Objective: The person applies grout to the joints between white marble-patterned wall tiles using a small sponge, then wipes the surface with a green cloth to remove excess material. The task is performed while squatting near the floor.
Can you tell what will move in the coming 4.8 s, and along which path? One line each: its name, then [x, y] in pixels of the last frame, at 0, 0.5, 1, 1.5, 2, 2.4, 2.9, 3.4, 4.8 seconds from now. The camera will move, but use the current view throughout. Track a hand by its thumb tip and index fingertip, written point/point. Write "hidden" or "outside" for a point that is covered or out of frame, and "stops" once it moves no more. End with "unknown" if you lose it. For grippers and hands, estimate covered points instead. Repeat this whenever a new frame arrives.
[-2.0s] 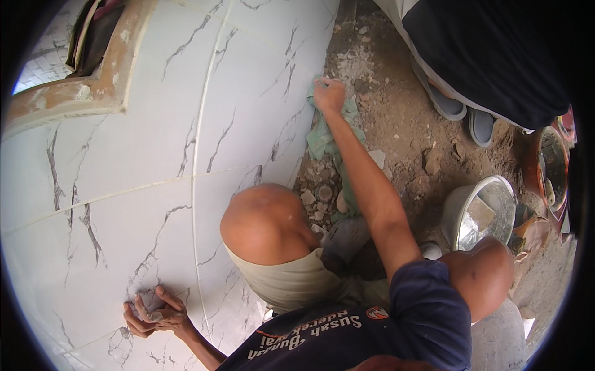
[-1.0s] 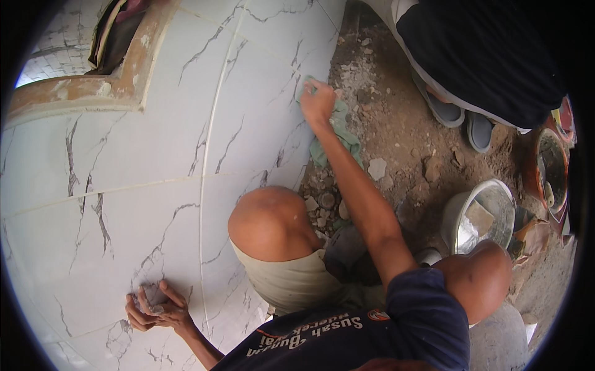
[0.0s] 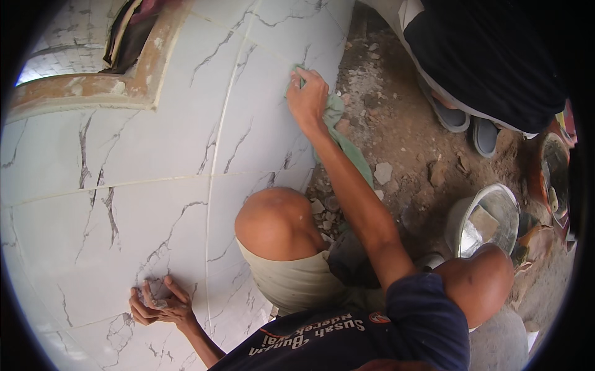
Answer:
green wiping cloth: [333, 119] [325, 113] [327, 128] [312, 111] [316, 108] [333, 69] [332, 21] [348, 38] [351, 76]
right hand: [293, 75]/[297, 69] [258, 56]/[261, 49] [261, 137]/[259, 126] [225, 118]/[237, 81] [236, 122]/[249, 79] [260, 20]/[277, 1] outside outside [265, 6]/[265, 3]

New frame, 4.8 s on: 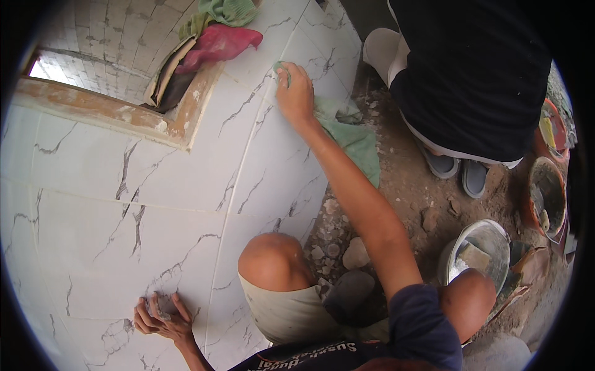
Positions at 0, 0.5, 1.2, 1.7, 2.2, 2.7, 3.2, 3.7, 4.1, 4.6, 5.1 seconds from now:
green wiping cloth: [350, 135] [347, 145] [325, 140] [281, 154] [341, 175] [317, 178] [337, 200] [311, 158] [345, 190] [334, 220] [330, 212]
right hand: [281, 70]/[281, 66] [276, 84]/[276, 79] [238, 147]/[235, 119] [217, 216]/[199, 180] [288, 144]/[305, 122] [245, 182]/[239, 163] [275, 168]/[289, 140] [238, 152]/[257, 106] [303, 174]/[325, 164] [279, 235]/[295, 202] [314, 165]/[332, 157]

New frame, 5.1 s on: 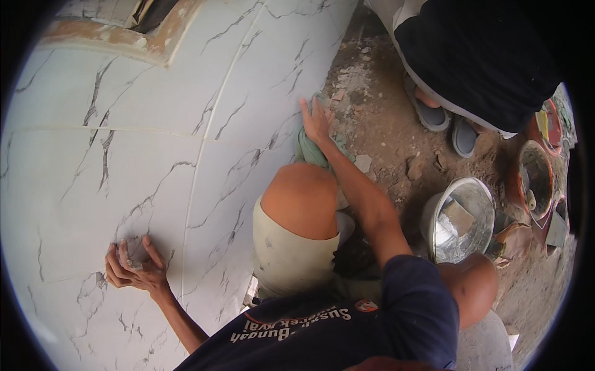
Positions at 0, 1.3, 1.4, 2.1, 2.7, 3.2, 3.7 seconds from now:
green wiping cloth: [313, 150] [344, 168] [343, 166] hidden hidden hidden [341, 110]
left hand: [143, 235]/[121, 241] [153, 227]/[125, 234] [154, 225]/[125, 232] [292, 285]/[276, 274] [265, 272]/[263, 278] [213, 284]/[214, 288] [184, 297]/[162, 302]
right hand: [301, 100]/[319, 95] [330, 146]/[331, 136] [329, 143]/[331, 133] [320, 145]/[327, 140] [339, 125]/[345, 123] [342, 121]/[348, 120] [351, 123]/[355, 123]

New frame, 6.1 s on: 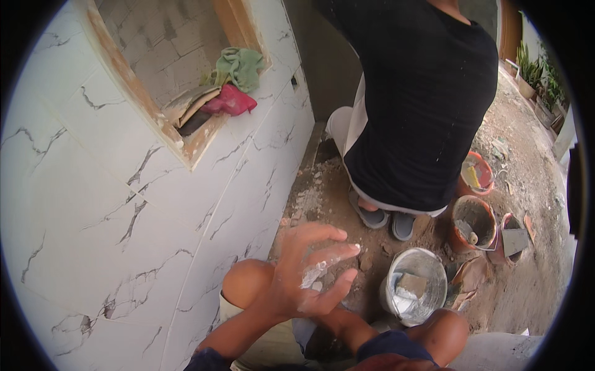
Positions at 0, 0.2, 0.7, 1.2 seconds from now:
left hand: [348, 273]/[351, 249] [350, 276]/[352, 254] [351, 275]/[357, 249] [385, 251]/[387, 224]

